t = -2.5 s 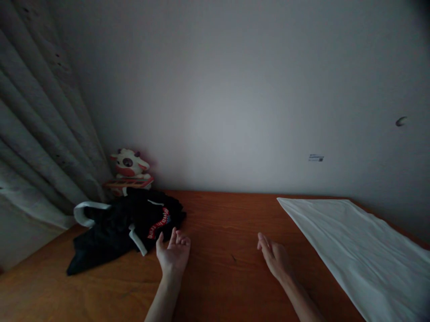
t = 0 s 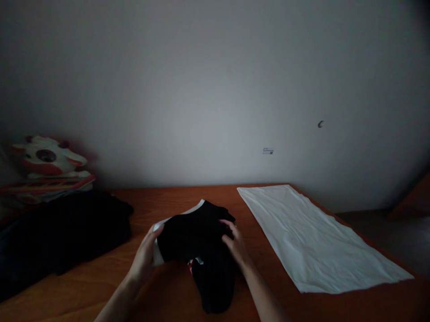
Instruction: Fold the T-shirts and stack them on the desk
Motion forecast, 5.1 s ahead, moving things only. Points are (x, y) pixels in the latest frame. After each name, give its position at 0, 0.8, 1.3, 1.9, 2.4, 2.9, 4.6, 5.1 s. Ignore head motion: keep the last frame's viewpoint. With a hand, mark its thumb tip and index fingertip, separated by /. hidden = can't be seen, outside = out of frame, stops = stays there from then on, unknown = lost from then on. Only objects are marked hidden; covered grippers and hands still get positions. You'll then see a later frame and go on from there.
black T-shirt with white trim and red logo: (200, 243) (203, 262) (198, 259) (206, 256) (190, 247) (195, 239) (187, 255) (185, 264)
left hand: (164, 227)/(168, 223) (180, 259)/(181, 244) (176, 233)/(170, 223) (188, 253)/(191, 230) (142, 222)/(141, 214) (161, 248)/(172, 218) (149, 226)/(130, 239) (160, 245)/(153, 242)
right hand: (222, 236)/(219, 222) (206, 231)/(207, 230) (219, 227)/(209, 231) (233, 214)/(233, 209) (228, 214)/(230, 215) (194, 251)/(200, 212) (242, 217)/(244, 215) (223, 226)/(221, 209)

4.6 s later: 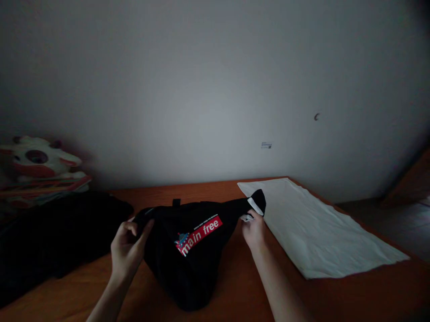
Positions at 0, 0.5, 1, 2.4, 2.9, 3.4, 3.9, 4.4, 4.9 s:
black T-shirt with white trim and red logo: (193, 250) (192, 259) (192, 262) (190, 275) (181, 259) (180, 225) (188, 232) (186, 228) (193, 219)
left hand: (153, 223)/(134, 237) (165, 242)/(158, 239) (174, 242)/(168, 220) (115, 249)/(112, 238) (115, 194)/(108, 204) (155, 246)/(146, 248) (179, 247)/(174, 257) (151, 226)/(157, 224) (174, 250)/(176, 228)
right hand: (246, 211)/(248, 208) (227, 220)/(225, 204) (229, 216)/(225, 206) (250, 225)/(244, 222) (247, 216)/(246, 213) (222, 235)/(226, 239) (219, 223)/(222, 229) (222, 221)/(220, 224) (219, 225)/(217, 227)

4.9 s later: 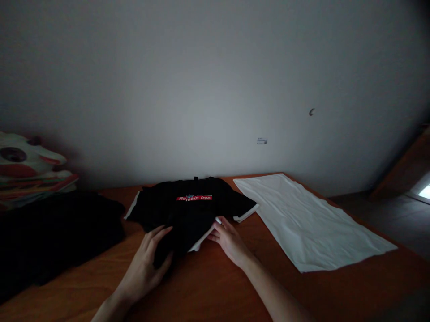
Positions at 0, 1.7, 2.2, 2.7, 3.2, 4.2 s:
black T-shirt with white trim and red logo: (187, 217) (186, 231) (188, 235) (185, 236) (185, 228) (189, 217)
left hand: (168, 250)/(169, 228) (128, 227)/(139, 239) (153, 243)/(137, 260) (136, 231)/(141, 230) (140, 258)/(142, 222) (154, 245)/(149, 229)
right hand: (215, 223)/(212, 224) (229, 219)/(227, 215) (228, 215)/(234, 225) (216, 241)/(222, 238) (242, 205)/(239, 208) (228, 222)/(231, 206)

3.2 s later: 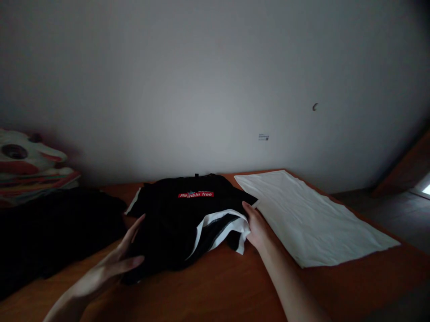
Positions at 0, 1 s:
black T-shirt with white trim and red logo: (185, 224) (189, 213)
left hand: (140, 254)/(142, 218) (154, 241)/(150, 225)
right hand: (242, 202)/(239, 204) (228, 218)/(231, 202)

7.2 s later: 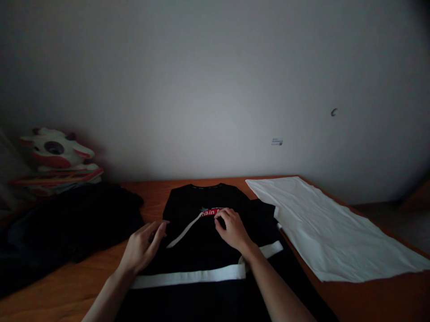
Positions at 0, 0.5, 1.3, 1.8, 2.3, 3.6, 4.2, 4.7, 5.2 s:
black T-shirt with white trim and red logo: (205, 250) (206, 248) (207, 245) (207, 245) (209, 242) (204, 247) (209, 245) (204, 237) (206, 237)
left hand: (166, 228)/(169, 228) (174, 200)/(177, 198) (175, 221)/(184, 215) (177, 221)/(183, 215) (179, 224)/(187, 217) (189, 222)/(187, 212) (209, 207)/(207, 201) (240, 195)/(238, 190) (232, 184)/(228, 183)
right hand: (218, 221)/(215, 220) (216, 223)/(213, 221) (212, 226)/(212, 219) (206, 229)/(207, 220) (274, 204)/(278, 201) (237, 217)/(235, 212) (249, 217)/(245, 217) stops

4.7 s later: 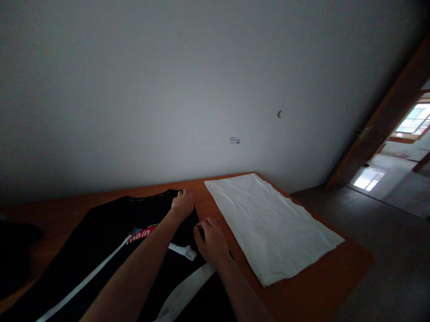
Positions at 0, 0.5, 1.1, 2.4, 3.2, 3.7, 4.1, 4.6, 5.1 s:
black T-shirt with white trim and red logo: (138, 268) (143, 266) (144, 275) (132, 288) stops
left hand: (195, 201)/(193, 196) (187, 190)/(183, 188) (175, 215)/(175, 201) (166, 241)/(166, 225) (156, 234)/(154, 226) (153, 229)/(153, 230) (152, 234)/(154, 230) (151, 232)/(145, 221) (150, 236)/(143, 225)
right hand: (197, 228)/(195, 229) (198, 228)/(196, 228) (183, 249)/(191, 234) (185, 248)/(184, 232) (189, 242)/(186, 231) (189, 241)/(186, 233) (188, 242)/(186, 236) stops

